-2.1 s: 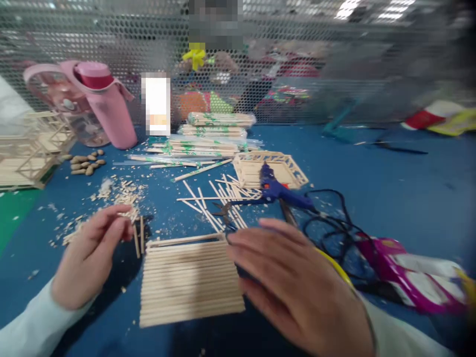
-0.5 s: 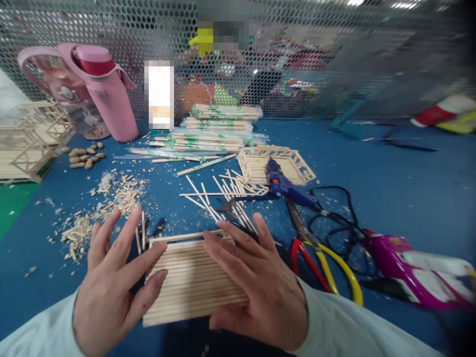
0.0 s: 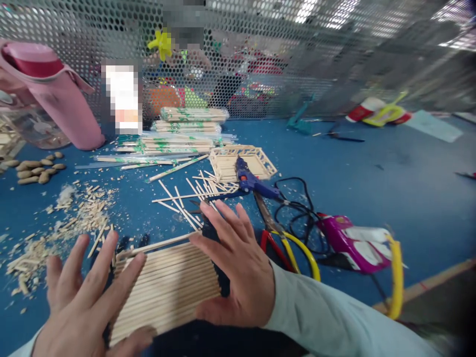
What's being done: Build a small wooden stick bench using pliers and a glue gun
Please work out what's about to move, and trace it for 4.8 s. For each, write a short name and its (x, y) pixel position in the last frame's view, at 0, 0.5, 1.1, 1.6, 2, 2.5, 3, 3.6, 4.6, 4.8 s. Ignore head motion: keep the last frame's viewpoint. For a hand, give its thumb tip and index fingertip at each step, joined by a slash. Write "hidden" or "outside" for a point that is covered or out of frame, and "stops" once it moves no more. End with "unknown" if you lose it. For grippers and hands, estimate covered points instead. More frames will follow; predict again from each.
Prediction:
thin wooden stick: hidden hidden hidden hidden hidden hidden hidden (176, 183) (170, 260) (166, 255)
left hand: (143, 308)/(145, 259) (138, 306)/(96, 250) (128, 302)/(114, 254) unknown
right hand: (191, 317)/(191, 238) (197, 289)/(209, 222) (204, 277)/(200, 233) (203, 278)/(198, 233) (203, 279)/(202, 233) (203, 283)/(207, 236) (258, 199)/(254, 224) (186, 189)/(188, 190) (219, 247)/(216, 233) (212, 241)/(204, 239)

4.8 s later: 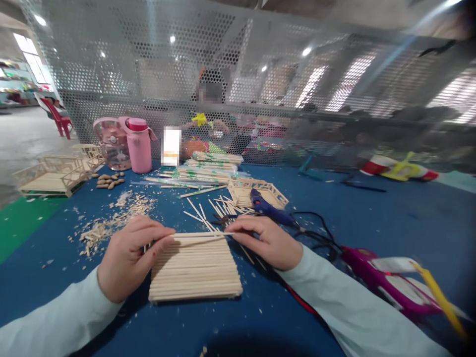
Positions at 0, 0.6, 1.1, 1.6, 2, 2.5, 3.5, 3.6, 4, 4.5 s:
thin wooden stick: (199, 234) (191, 232) (191, 233) (191, 234) (191, 234) (200, 235) (214, 216) (217, 215) (239, 243) (281, 307)
blue-handled cutting pliers: (225, 222) (225, 222) (225, 222) (225, 222) (225, 222) (227, 222) (231, 220) (245, 205) (262, 174) (335, 197)
left hand: (167, 237)/(175, 232) (166, 230)/(159, 224) (166, 228)/(162, 236) (168, 232)/(162, 237) (170, 236)/(162, 239) (189, 230)/(190, 209) (205, 225)/(205, 225) (208, 225)/(210, 226) (225, 245)/(228, 265) (257, 301)/(248, 340)
right hand: (234, 232)/(227, 235) (230, 230)/(220, 234) (228, 233)/(221, 239) (228, 233)/(222, 238) (226, 234)/(223, 240) (226, 233)/(219, 237) (241, 234)/(243, 235) (252, 213)/(250, 216) (272, 220)/(280, 223) (305, 298)/(260, 212)

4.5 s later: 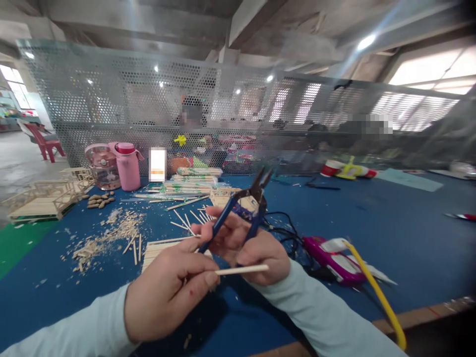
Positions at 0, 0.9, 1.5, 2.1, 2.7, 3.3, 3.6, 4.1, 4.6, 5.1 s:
thin wooden stick: (231, 271) (193, 216) (190, 225) hidden hidden (175, 237) (175, 237) (177, 239) stops
blue-handled cutting pliers: (255, 193) (194, 226) (190, 234) (212, 226) (208, 224) stops
left hand: (214, 268)/(211, 298) (183, 227)/(192, 233) (190, 229)/(189, 250) (176, 228)/(192, 219) (189, 246)/(209, 226) (153, 225)/(155, 240) (154, 232)/(155, 244) (157, 237)/(154, 245) (157, 234)/(155, 247) (155, 241)/(153, 246)
right hand: (244, 261)/(212, 208) (221, 251)/(195, 215) (219, 240)/(203, 216) (215, 235)/(220, 222) (208, 241)/(201, 246) (200, 229)/(198, 238) (199, 230)/(197, 239) (255, 216)/(250, 226) (206, 235)/(198, 235) (208, 237)/(202, 239)

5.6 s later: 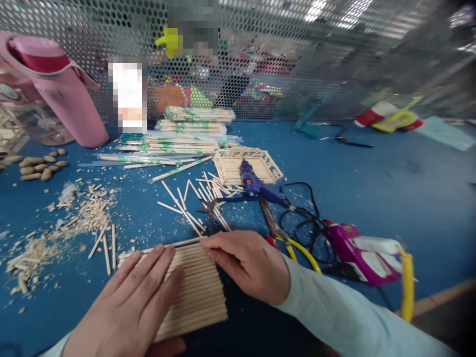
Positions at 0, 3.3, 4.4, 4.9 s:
thin wooden stick: (178, 244) hidden (100, 237) (132, 237)
blue hot glue gun: (257, 185) (227, 223) (161, 235) (260, 231)
right hand: (214, 251)/(202, 245) (229, 236)/(216, 230) (174, 242)/(168, 241) (267, 237)/(253, 237)

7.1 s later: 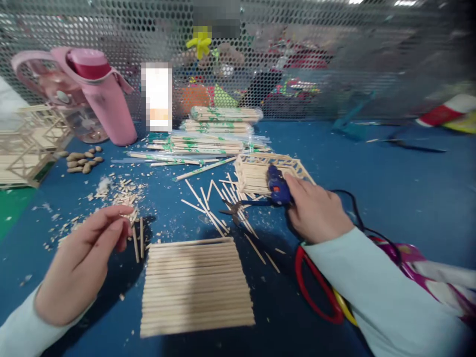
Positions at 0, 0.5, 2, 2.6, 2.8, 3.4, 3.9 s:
wooden stick bench panel: (196, 287) (196, 287) (193, 286) (183, 292) (182, 292) (187, 286) (188, 286)
thin wooden stick: hidden hidden (217, 210) (217, 210) (213, 207) (206, 209) (199, 213)
left hand: (122, 220)/(130, 212) (146, 249)/(150, 239) (157, 264)/(148, 227) (150, 264)/(152, 235) (151, 263)/(151, 237) (157, 261)/(159, 237) (140, 246)/(157, 239)
right hand: (292, 200)/(283, 174) (257, 259)/(243, 255) (235, 245)/(238, 245) (232, 234)/(233, 236) (223, 235)/(227, 235) (229, 232)/(228, 237) (228, 227)/(233, 238)

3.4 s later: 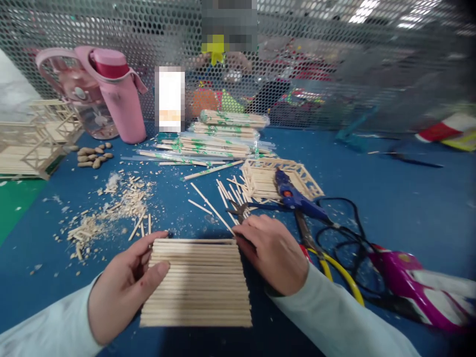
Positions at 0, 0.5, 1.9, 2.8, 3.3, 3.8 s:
thin wooden stick: (213, 209) (207, 213) (198, 236) (203, 238) stops
left hand: (169, 257)/(168, 235) (153, 241)/(165, 236) (161, 240)/(167, 233) (168, 240)/(165, 237) stops
right hand: (236, 233)/(234, 237) (235, 228)/(239, 239) (246, 234)/(237, 236) (245, 237)/(241, 244) (246, 237)/(241, 242) (245, 237)/(243, 246)

